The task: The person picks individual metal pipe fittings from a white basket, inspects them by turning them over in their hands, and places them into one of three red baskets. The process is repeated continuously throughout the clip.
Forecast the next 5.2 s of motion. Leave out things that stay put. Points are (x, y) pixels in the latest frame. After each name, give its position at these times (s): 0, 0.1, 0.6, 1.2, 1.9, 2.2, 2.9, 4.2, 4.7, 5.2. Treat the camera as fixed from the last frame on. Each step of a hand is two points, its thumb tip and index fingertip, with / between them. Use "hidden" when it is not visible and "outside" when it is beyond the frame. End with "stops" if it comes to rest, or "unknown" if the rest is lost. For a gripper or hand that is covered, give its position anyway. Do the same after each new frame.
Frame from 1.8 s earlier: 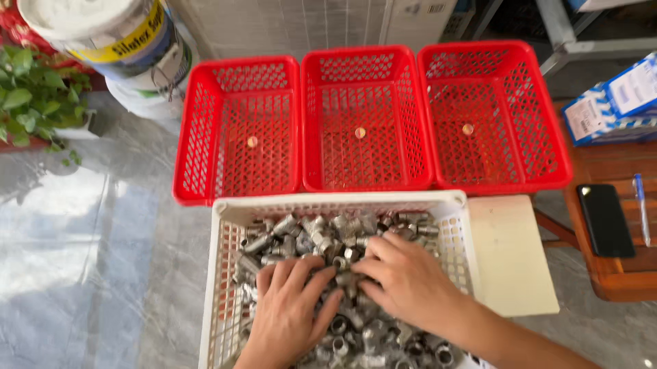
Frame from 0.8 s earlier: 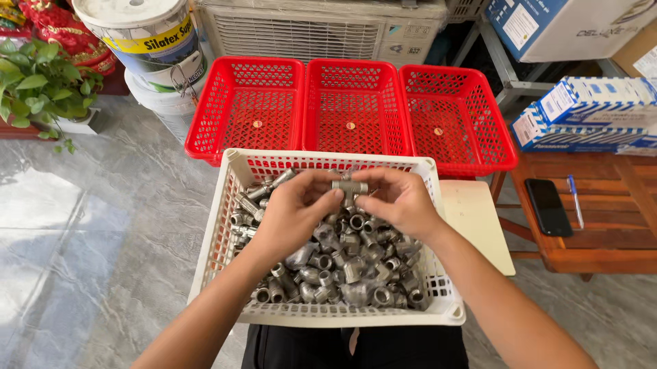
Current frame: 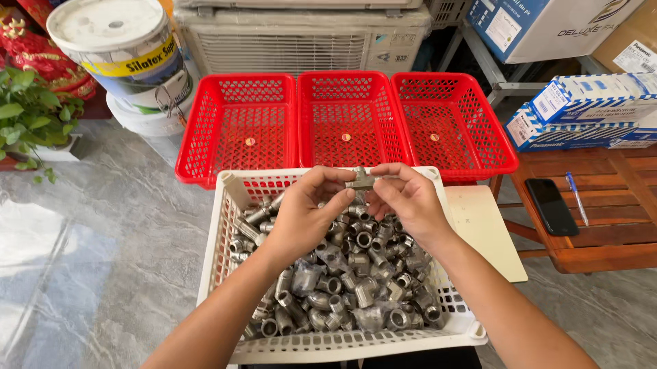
small steel tee fitting: (360, 181) (363, 185) (361, 195) (362, 201) (357, 200) (355, 193) (357, 198) (257, 164) stops
steel tee fitting with long body: hidden hidden hidden hidden hidden hidden hidden hidden (283, 227) (352, 179)
left hand: (352, 191)/(352, 173) (353, 198)/(354, 179) (354, 200)/(352, 184) (361, 210)/(359, 187) (352, 201)/(348, 189) (352, 204)/(348, 186) (354, 204)/(346, 186) (253, 148)/(255, 137) (275, 199)/(277, 190) (335, 183)/(338, 168)
right hand: (376, 184)/(373, 168) (374, 186)/(370, 177) (361, 206)/(362, 184) (357, 214)/(361, 191) (354, 211)/(356, 189) (361, 205)/(365, 186) (364, 206)/(364, 184) (276, 151)/(275, 146) (291, 238)/(292, 223) (368, 188)/(361, 173)

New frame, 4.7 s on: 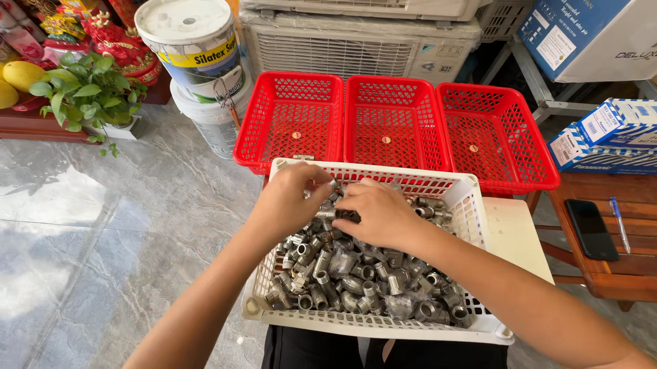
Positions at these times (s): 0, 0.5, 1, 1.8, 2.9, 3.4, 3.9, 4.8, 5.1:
steel tee fitting with long body: (331, 213) (399, 177) (414, 184) (417, 189) (420, 192) (426, 193) (422, 189) (363, 146) (313, 138)
left hand: (328, 186)/(330, 179) (386, 178)/(388, 165) (396, 181)/(397, 177) (405, 185)/(405, 173) (417, 200)/(416, 173) (404, 190)/(411, 179) (409, 191)/(417, 178) (347, 150)/(352, 136) (301, 139)/(302, 131)
right hand: (338, 224)/(338, 211) (412, 187)/(407, 173) (421, 188)/(419, 175) (409, 198)/(416, 178) (409, 201)/(416, 185) (408, 203)/(417, 183) (412, 195)/(417, 180) (378, 144)/(374, 136) (320, 142)/(320, 132)

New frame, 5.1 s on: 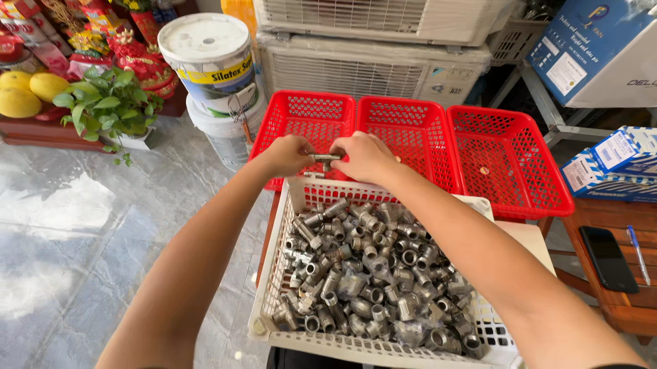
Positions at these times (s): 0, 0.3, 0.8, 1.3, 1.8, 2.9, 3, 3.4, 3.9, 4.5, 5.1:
steel tee fitting with long body: (325, 159) (319, 174) hidden hidden hidden (328, 178) stops
stubby steel tee fitting: hidden hidden (336, 204) (358, 199) (416, 208) stops
left hand: (313, 159)/(314, 151) (315, 175)/(313, 168) (333, 206)/(329, 204) (360, 212)/(350, 198) (413, 204)/(411, 204) (411, 205)/(414, 201) (414, 206)/(415, 198) (418, 211)/(418, 199) (420, 215)/(425, 197) (421, 220)/(423, 202) (417, 215)/(420, 199)
right hand: (332, 164)/(332, 154) (325, 176)/(328, 171) (370, 173)/(370, 172) (427, 222)/(423, 213) (433, 208)/(426, 201) (431, 216)/(430, 201) (432, 215)/(429, 199) (428, 216)/(429, 197) (422, 222)/(429, 204) (420, 226)/(427, 204) (423, 221)/(432, 201)

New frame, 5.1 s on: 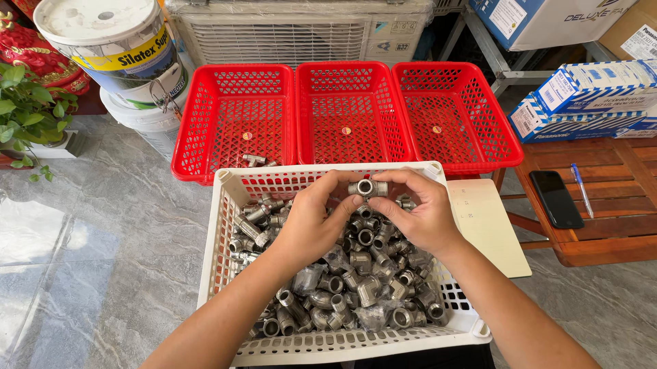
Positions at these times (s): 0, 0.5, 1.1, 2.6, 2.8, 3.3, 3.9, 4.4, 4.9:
stubby steel tee fitting: (366, 189) (367, 190) (366, 196) (262, 154) (273, 153) stops
long steel tee fitting with nut: hidden hidden hidden hidden hidden (313, 204) (363, 187) stops
left hand: (360, 195)/(361, 177) (357, 190)/(359, 173) (365, 203)/(370, 181) (241, 202)/(245, 187) (250, 222)/(263, 209) (311, 239)/(309, 230) (362, 195)/(351, 187) (360, 194)/(351, 177) (360, 190)/(360, 175)
right hand: (367, 201)/(374, 178) (377, 194)/(377, 177) (367, 206)/(375, 184) (259, 152)/(257, 143) (270, 146)/(273, 142) (375, 211)/(367, 201) (381, 183)/(372, 180) (381, 192)/(378, 185) (390, 187)/(377, 181)

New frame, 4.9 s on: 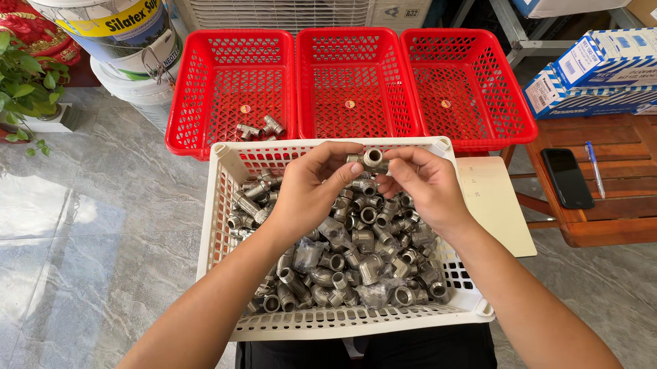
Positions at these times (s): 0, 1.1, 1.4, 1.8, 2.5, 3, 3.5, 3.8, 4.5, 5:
long steel tee fitting with nut: (372, 160) (383, 172) (388, 176) (378, 178) (372, 169) (382, 175) (379, 174) (379, 166) (376, 168) (327, 150)
left hand: (363, 163)/(364, 148) (367, 170)/(373, 152) (382, 186)/(381, 148) (375, 182)/(381, 165) (367, 172)/(369, 151) (369, 176)/(371, 157) (371, 176)/(375, 158) (369, 180)/(361, 150) (368, 177)/(364, 152) (302, 191)/(298, 173)
right hand: (395, 161)/(382, 155) (371, 186)/(378, 158) (376, 182)/(382, 160) (371, 185)/(374, 162) (376, 180)/(379, 158) (374, 183)/(382, 158) (369, 188)/(380, 159) (381, 176)/(386, 154) (382, 177)/(389, 156) (341, 159)/(346, 142)

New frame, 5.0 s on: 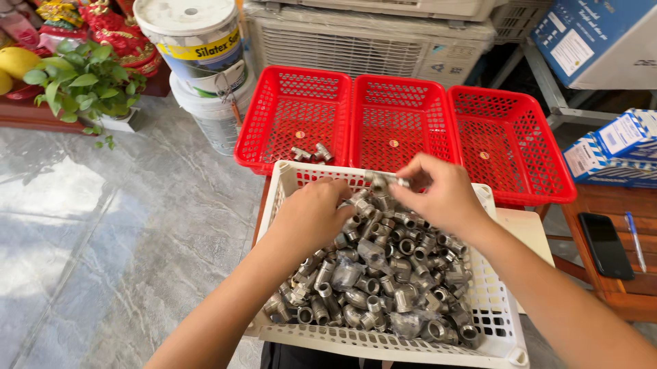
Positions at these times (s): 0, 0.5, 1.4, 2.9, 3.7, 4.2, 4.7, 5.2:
long steel tee fitting with nut: (384, 181) (301, 152) (315, 159) stops
steel tee fitting with large hex nut: hidden hidden (408, 199) (422, 195) (426, 199) (434, 204) (424, 209) (425, 199)
left hand: (353, 214)/(350, 198) (332, 266)/(322, 259) (427, 227)/(399, 174) (413, 200)/(413, 183) (413, 210)/(411, 187) (419, 208)/(420, 190) (430, 229)/(426, 193) (417, 198)/(413, 179)
right hand: (393, 191)/(400, 177) (312, 150)/(315, 145) (420, 211)/(413, 205) (427, 206)/(430, 185) (427, 209)/(434, 186) (417, 214)/(431, 192) (418, 216)/(425, 198) (428, 207)/(435, 188)

